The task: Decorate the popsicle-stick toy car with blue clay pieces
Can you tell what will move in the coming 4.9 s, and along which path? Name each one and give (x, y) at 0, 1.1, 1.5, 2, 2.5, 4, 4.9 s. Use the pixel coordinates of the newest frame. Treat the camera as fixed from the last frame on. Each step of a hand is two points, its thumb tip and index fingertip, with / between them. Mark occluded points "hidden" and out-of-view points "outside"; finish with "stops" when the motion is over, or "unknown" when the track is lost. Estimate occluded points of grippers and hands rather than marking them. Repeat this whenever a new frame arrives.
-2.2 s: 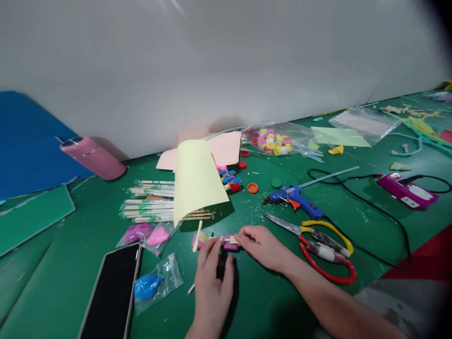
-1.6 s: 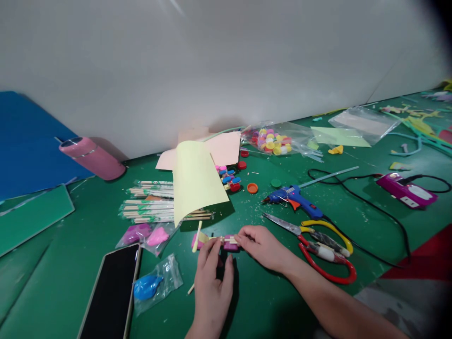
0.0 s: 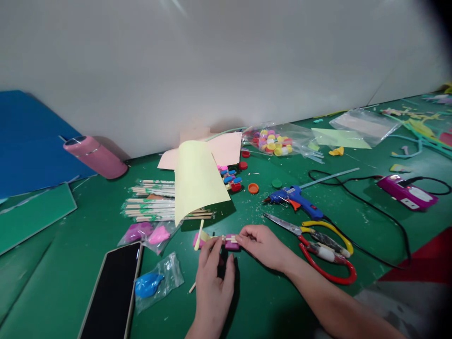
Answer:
right hand: (236, 236)/(244, 249) (236, 237)/(241, 249) (236, 237)/(242, 249) (236, 237)/(242, 249) (236, 237)/(241, 249) (235, 237)/(241, 249) (243, 227)/(246, 244)

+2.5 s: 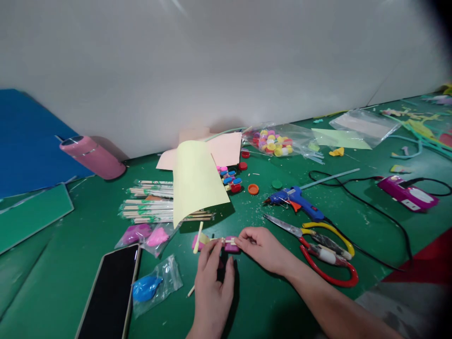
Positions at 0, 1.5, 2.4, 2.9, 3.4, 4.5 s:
left hand: (229, 259)/(225, 241) (229, 259)/(225, 242) (228, 260)/(222, 241) (221, 276)/(227, 277) (207, 282)/(214, 276) (157, 299)/(163, 283)
right hand: (235, 239)/(241, 251) (235, 239)/(241, 251) (243, 229)/(246, 246) (260, 218)/(262, 235) (265, 222)/(265, 211) (270, 224)/(273, 213)

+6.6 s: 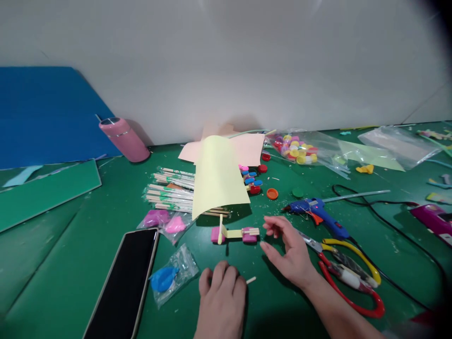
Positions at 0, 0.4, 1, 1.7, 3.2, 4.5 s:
short wooden stick: (249, 282) (238, 281) (238, 281) (255, 280) (250, 284) (274, 300)
scissors with red and yellow handles: (333, 261) (333, 261) (333, 261) (331, 259) (306, 311) (329, 271)
left hand: (237, 282)/(245, 285) (212, 282)/(211, 263) (206, 293)/(205, 269) (253, 286)/(257, 293) (258, 289)/(271, 291) (266, 297)/(277, 300)
right hand: (264, 243)/(265, 220) (272, 239)/(269, 229) (277, 235)/(273, 228) (346, 277)/(336, 246) outside/(293, 281) (330, 285)/(331, 260)

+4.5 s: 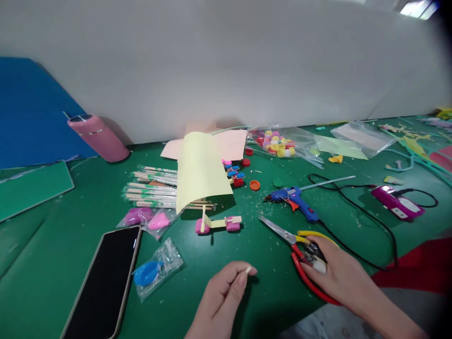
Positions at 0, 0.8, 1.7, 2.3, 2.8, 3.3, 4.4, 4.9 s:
short wooden stick: (246, 271) (194, 256) stops
clear zip bag of blue clay: (155, 269) (161, 264) (228, 277) (221, 263) (221, 266) (216, 270) (219, 264) (217, 264)
left hand: (244, 274)/(254, 277) (169, 276)/(161, 250) (230, 274)/(227, 250) unknown
right hand: (304, 261)/(306, 240) (238, 276)/(230, 258) (243, 246)/(238, 256) (247, 246)/(244, 245) (247, 250)/(241, 243) (243, 254)/(242, 239) (241, 255)/(242, 254) (240, 259)/(228, 262)

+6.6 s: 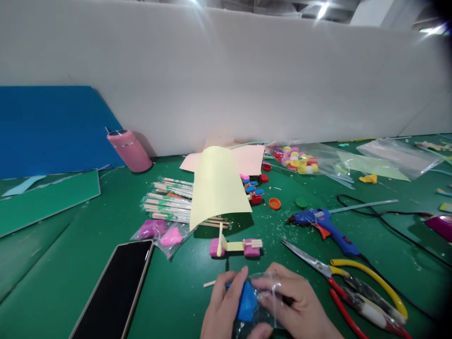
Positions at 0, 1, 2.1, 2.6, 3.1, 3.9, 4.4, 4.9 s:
clear zip bag of blue clay: (254, 301) (257, 293) (260, 291) (260, 287) (257, 284) (256, 298) (259, 284) (266, 280)
left hand: (261, 319)/(247, 268) (238, 311)/(248, 264) (253, 303)/(241, 257) (256, 301)/(256, 316) (250, 295)/(249, 301) (263, 317)/(260, 333) (252, 296)/(250, 316) (249, 302)/(248, 312)
right hand: (259, 298)/(247, 290) (261, 305)/(249, 283) (266, 294)/(259, 285) (263, 299)/(252, 280) (261, 299)/(252, 280) (262, 308)/(258, 299) (269, 292)/(260, 273) (270, 286)/(265, 282)

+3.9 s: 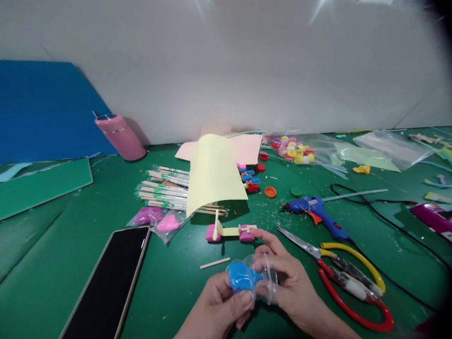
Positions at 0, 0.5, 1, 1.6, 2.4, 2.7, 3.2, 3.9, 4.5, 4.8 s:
clear zip bag of blue clay: (249, 278) (252, 266) (258, 263) (252, 270) (250, 276) (250, 284) (248, 282) (246, 278) (237, 276) (236, 280)
small piece of blue clay: hidden hidden hidden hidden hidden hidden hidden (263, 273) (264, 269) (285, 235)
left hand: (255, 294)/(252, 308) (245, 276)/(243, 294) (242, 282)/(241, 291) (137, 264)/(105, 238) (174, 288)/(173, 264) (264, 298)/(264, 303) (253, 306)/(243, 308) (243, 284)/(243, 292) (234, 265)/(235, 271) (230, 267)/(230, 278)
right hand: (255, 286)/(251, 279) (262, 273)/(254, 256) (263, 267)/(258, 264) (260, 273)/(256, 267) (259, 277)/(255, 272) (260, 289)/(255, 281) (259, 280)/(254, 281) (263, 277)/(256, 278) (265, 275)/(261, 277) (296, 236)/(281, 233)

